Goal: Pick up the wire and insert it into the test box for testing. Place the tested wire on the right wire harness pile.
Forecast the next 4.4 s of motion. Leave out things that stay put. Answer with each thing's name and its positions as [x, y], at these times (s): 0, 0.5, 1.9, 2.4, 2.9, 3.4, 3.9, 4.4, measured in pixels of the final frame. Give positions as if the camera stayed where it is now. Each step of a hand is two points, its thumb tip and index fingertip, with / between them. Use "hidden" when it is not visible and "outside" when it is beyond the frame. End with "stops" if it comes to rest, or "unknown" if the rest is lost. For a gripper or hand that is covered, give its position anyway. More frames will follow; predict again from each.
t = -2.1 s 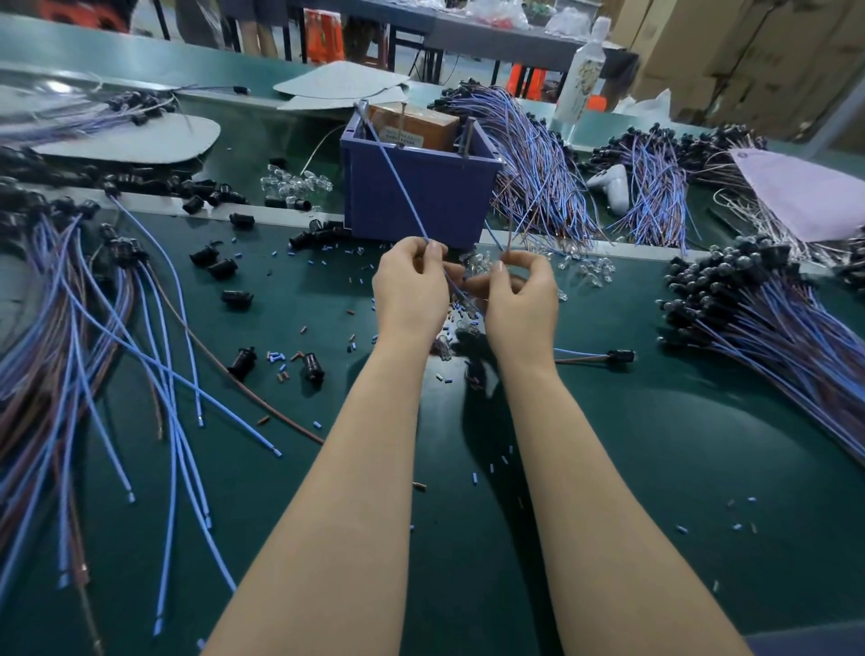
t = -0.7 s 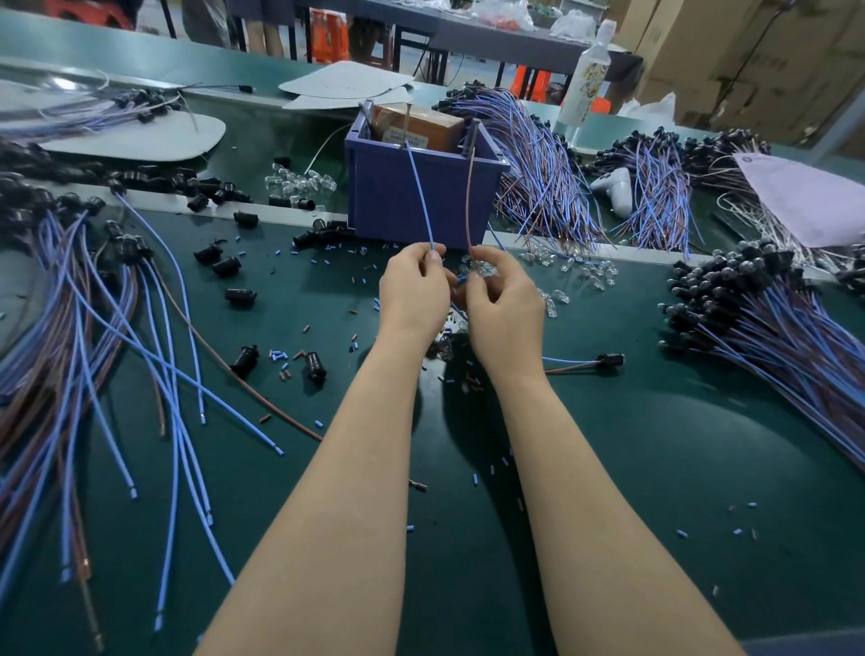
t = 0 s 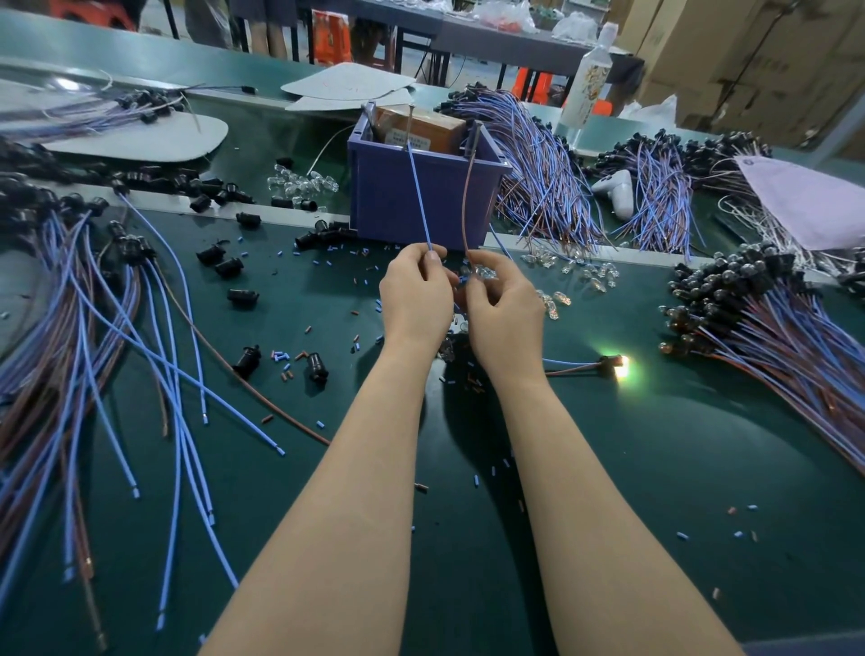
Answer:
blue and brown wire with lamp socket: [459, 291] [459, 284] [836, 384] hidden hidden hidden hidden hidden
blue and brown wire with lamp socket: hidden hidden hidden hidden hidden [246, 278] [427, 320] [562, 260]
left hand: [424, 249]/[445, 251] [432, 245]/[449, 245] [764, 353]/[793, 371] [409, 209]/[425, 192] [87, 259]/[76, 232] [171, 237]/[190, 242] [449, 171]/[479, 187] [485, 281]/[497, 289]
right hand: [473, 278]/[463, 254] [470, 283]/[452, 256] [857, 402]/[844, 392] [460, 262]/[454, 265] [202, 301]/[204, 304] [273, 198]/[261, 194] [440, 229]/[423, 260] [585, 248]/[575, 252]

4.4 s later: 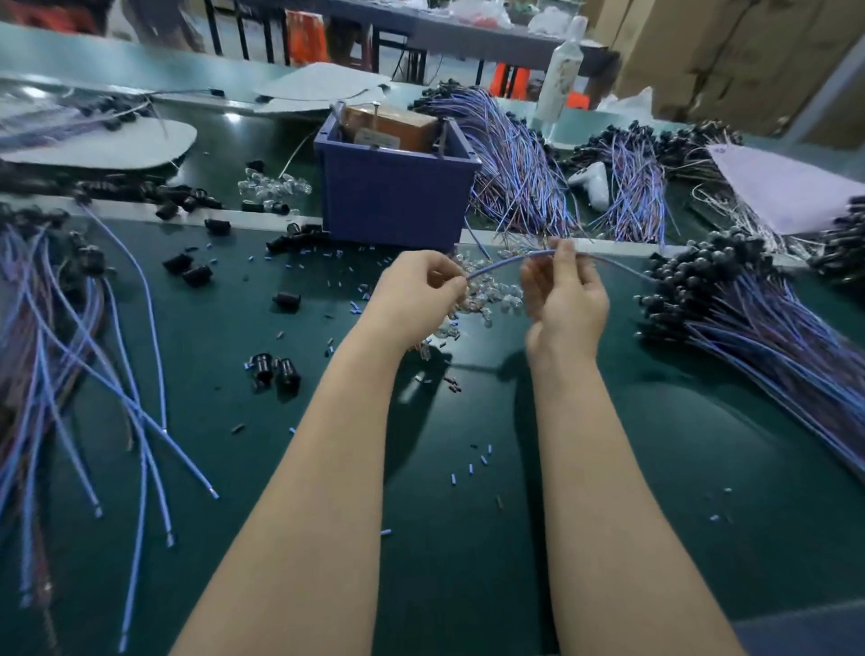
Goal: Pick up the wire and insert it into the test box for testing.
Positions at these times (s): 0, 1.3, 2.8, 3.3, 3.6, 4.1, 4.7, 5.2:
blue and brown wire with lamp socket: [534, 254] [538, 255] [446, 283] [445, 282] [444, 293] [437, 284] [439, 273] [777, 186]
left hand: [459, 278]/[470, 286] [431, 259]/[442, 278] [439, 260]/[450, 264] [424, 252]/[435, 257] [395, 242]/[408, 247] [415, 252]/[428, 258] [425, 242]/[443, 243] [689, 180]/[713, 264]
right hand: [557, 241]/[547, 245] [547, 252]/[543, 257] [447, 267]/[433, 275] [449, 270]/[442, 275] [467, 269]/[466, 254] [444, 276]/[436, 261] [434, 270]/[420, 263] [839, 165]/[794, 174]

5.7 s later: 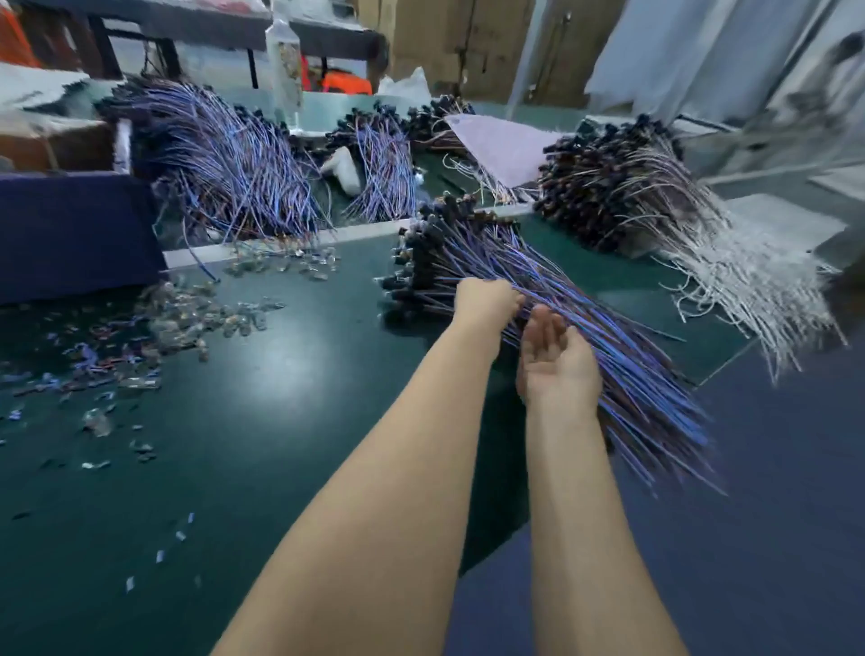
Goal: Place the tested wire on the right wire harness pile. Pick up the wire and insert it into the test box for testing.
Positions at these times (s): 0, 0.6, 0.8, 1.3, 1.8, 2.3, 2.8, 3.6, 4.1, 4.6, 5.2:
blue and brown wire with lamp socket: hidden hidden hidden hidden outside [46, 260] outside [152, 303] [189, 268] [163, 267] [226, 268]
left hand: [504, 289]/[518, 290] [268, 244]/[276, 233] outside outside outside outside outside [124, 261]/[173, 241] [130, 299]/[167, 321] [70, 309]/[80, 320] [42, 314]/[65, 339]
right hand: [566, 323]/[554, 316] [335, 271]/[328, 258] [25, 303]/outside outside outside [155, 242]/[126, 225] [63, 312]/[30, 338] [138, 252]/[77, 274] [207, 235]/[179, 244] [177, 254]/[157, 262] [237, 262]/[224, 268]

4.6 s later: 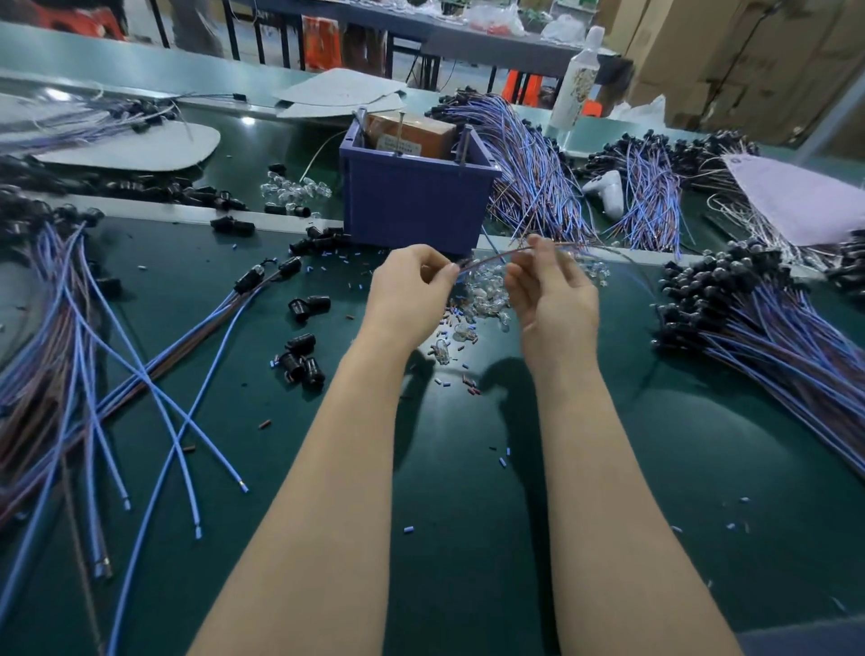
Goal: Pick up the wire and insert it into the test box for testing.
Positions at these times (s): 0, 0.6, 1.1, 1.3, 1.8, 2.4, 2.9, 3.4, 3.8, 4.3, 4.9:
blue and brown wire with lamp socket: [527, 249] [568, 262] [531, 290] [509, 290] [463, 299] [460, 286] [466, 289] [455, 282] [462, 286] stops
left hand: [453, 263]/[456, 273] [432, 261]/[437, 283] [467, 258]/[484, 268] [440, 259]/[458, 261] [409, 251]/[427, 257] [447, 264]/[455, 268] [456, 262]/[460, 263] [438, 252]/[446, 259] [452, 259]/[462, 266] [423, 250]/[433, 257] [439, 256]/[449, 262]
right hand: [538, 242]/[526, 244] [569, 258]/[566, 261] [480, 265]/[477, 264] [450, 268]/[442, 291] [449, 284]/[445, 288] [457, 280]/[444, 278] [460, 273]/[453, 277] [449, 273]/[442, 274] [460, 271]/[452, 274] [474, 264]/[467, 267] [468, 281]/[465, 267]

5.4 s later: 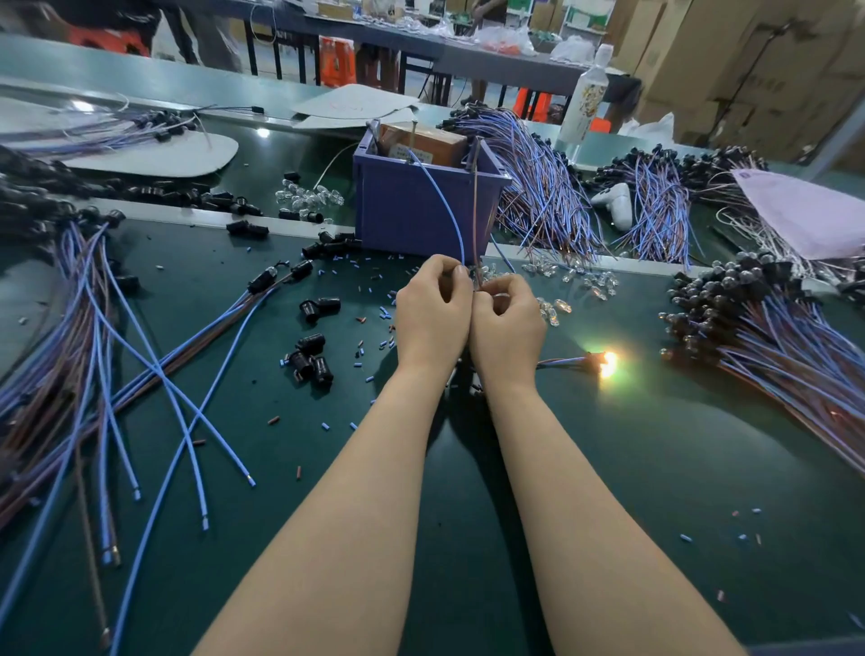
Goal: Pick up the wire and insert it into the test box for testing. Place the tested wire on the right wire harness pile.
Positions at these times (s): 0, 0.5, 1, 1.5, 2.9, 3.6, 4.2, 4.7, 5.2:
blue and brown wire with lamp socket: [474, 288] [475, 287] [493, 224] [862, 273] hidden hidden hidden hidden hidden
blue and brown wire with lamp socket: hidden hidden hidden hidden hidden [367, 201] [492, 256] [463, 276] [452, 280]
left hand: [458, 266]/[466, 274] [460, 269]/[468, 276] [490, 204]/[496, 208] [765, 219]/[800, 227] [195, 203]/[195, 188] [309, 180]/[340, 217] [323, 210]/[340, 202] [435, 276]/[451, 293] [387, 250]/[415, 250]
right hand: [481, 292]/[478, 292] [479, 293]/[476, 297] [477, 264]/[471, 271] outside [260, 287]/[267, 270] [391, 164]/[405, 164] [640, 272]/[650, 287] [608, 307]/[618, 300] [574, 273]/[600, 248]

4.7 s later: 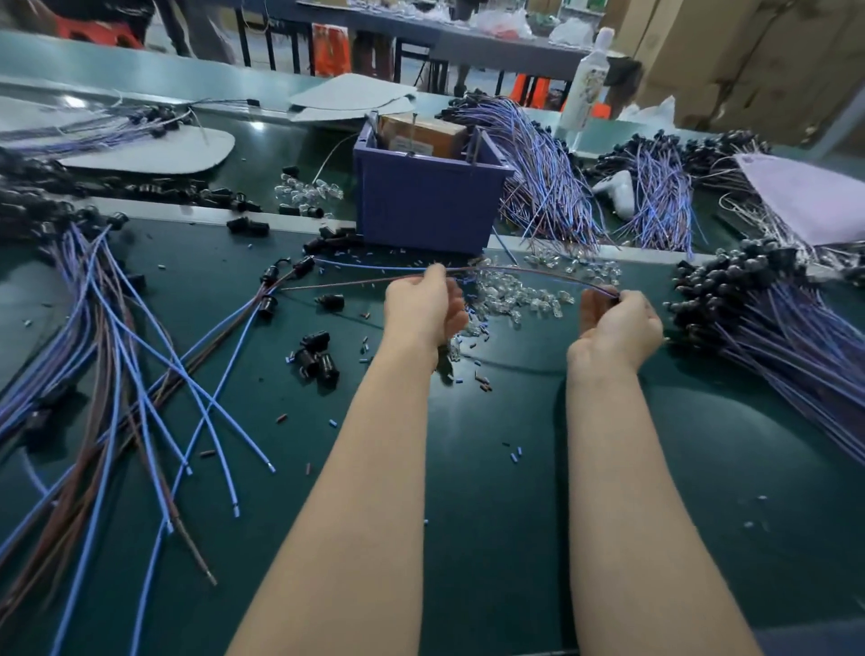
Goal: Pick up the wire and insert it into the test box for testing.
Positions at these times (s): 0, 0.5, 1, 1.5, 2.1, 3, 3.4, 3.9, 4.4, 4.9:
blue and brown wire with lamp socket: [466, 269] [456, 274] [470, 285] [498, 293] [550, 298] [463, 287] [460, 317] [464, 298] stops
left hand: [438, 270]/[455, 287] [390, 245]/[418, 245] [407, 249]/[433, 250] [371, 246]/[401, 247] [361, 247]/[368, 235] [450, 261]/[460, 265] [394, 250]/[407, 249] [430, 264]/[429, 228] stops
right hand: [612, 298]/[623, 291] [579, 264]/[605, 239] [488, 265]/[485, 293] [480, 266]/[492, 310] [542, 248]/[528, 285] [459, 277]/[451, 283] [495, 260]/[495, 262] [475, 273]/[473, 263] [471, 274]/[467, 262] [469, 275]/[466, 259]

